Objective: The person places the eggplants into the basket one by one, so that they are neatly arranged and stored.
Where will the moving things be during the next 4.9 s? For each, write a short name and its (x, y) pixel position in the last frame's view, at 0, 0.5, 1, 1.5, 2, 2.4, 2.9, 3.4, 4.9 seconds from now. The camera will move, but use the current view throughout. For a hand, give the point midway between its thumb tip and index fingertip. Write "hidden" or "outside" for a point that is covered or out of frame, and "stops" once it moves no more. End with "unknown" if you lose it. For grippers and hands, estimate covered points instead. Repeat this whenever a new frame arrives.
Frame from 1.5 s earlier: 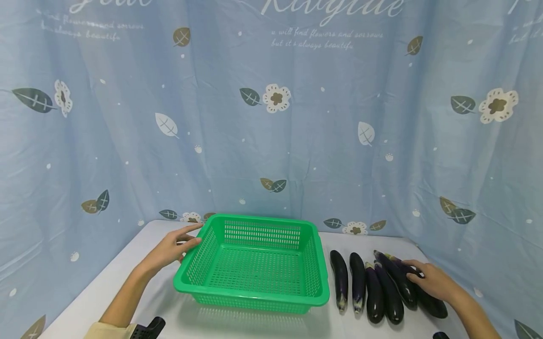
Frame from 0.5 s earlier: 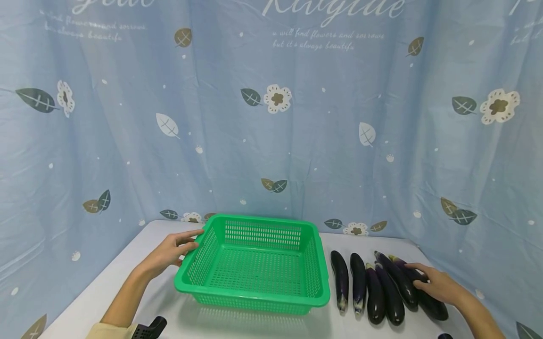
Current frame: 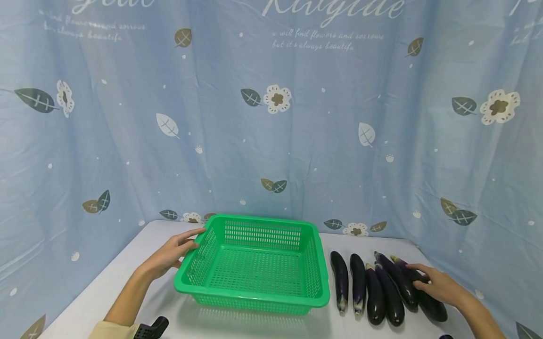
plump dark purple eggplant with green stem: (423, 292) (421, 285) (416, 276) (401, 264) (377, 253) (356, 246) (334, 240) (317, 235) (269, 247)
right hand: (410, 278) (411, 271) (406, 262) (393, 251) (370, 243) (350, 234) (328, 227) (312, 222) (262, 233)

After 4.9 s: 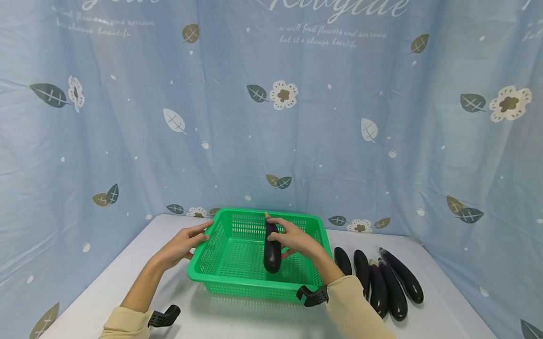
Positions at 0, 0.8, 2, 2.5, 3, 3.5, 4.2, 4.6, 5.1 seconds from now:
plump dark purple eggplant with green stem: (272, 245) (256, 254) (240, 262) (236, 262) (232, 262) stops
right hand: (265, 230) (247, 241) (231, 251) (228, 252) (227, 252) (226, 253) (227, 254) (244, 248) (298, 234)

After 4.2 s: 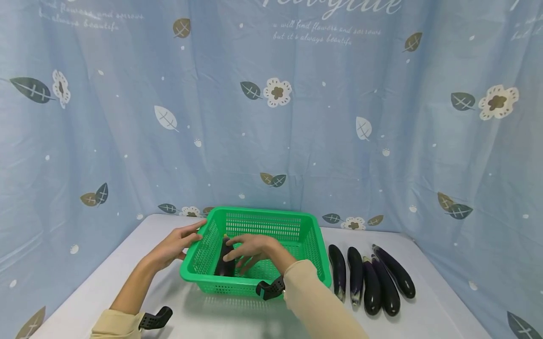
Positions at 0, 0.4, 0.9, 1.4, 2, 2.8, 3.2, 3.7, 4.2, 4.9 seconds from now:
right hand: (222, 254) (239, 247) (293, 232) (342, 234) (377, 237) (393, 252) (393, 257) (390, 262) stops

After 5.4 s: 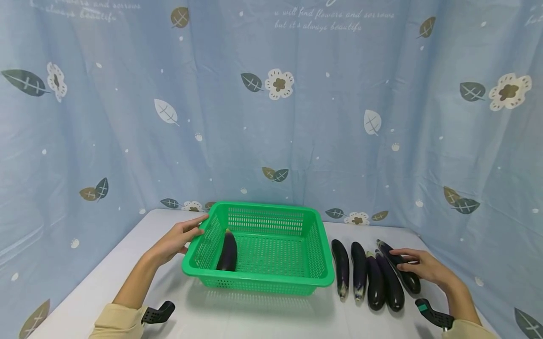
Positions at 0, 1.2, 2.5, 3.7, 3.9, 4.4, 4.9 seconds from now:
slender dark purple eggplant: (400, 266) (401, 260) (386, 249) (359, 249) (357, 250) (351, 248) (342, 242)
right hand: (395, 262) (397, 254) (382, 243) (353, 246) (350, 245) (345, 242) (336, 236)

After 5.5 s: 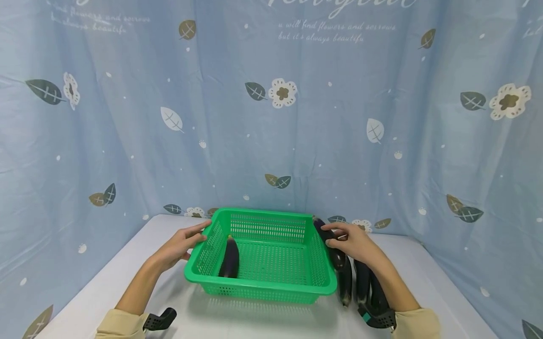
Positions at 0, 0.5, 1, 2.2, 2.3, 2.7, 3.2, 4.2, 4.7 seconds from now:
slender dark purple eggplant: (329, 242) (323, 242) (315, 241) (277, 246) (275, 246) (266, 247) (256, 248) (249, 256) (247, 261)
right hand: (324, 237) (316, 237) (307, 236) (268, 239) (265, 240) (256, 242) (248, 243) (239, 253) (237, 257)

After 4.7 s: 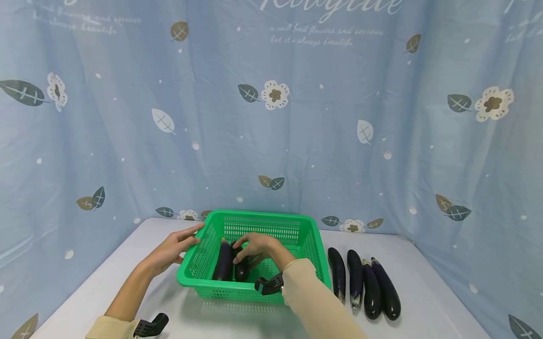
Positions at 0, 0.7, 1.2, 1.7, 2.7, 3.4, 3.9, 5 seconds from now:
right hand: (231, 258) (228, 261) (228, 261) (233, 255) (247, 256) (269, 254) (285, 256) (332, 249)

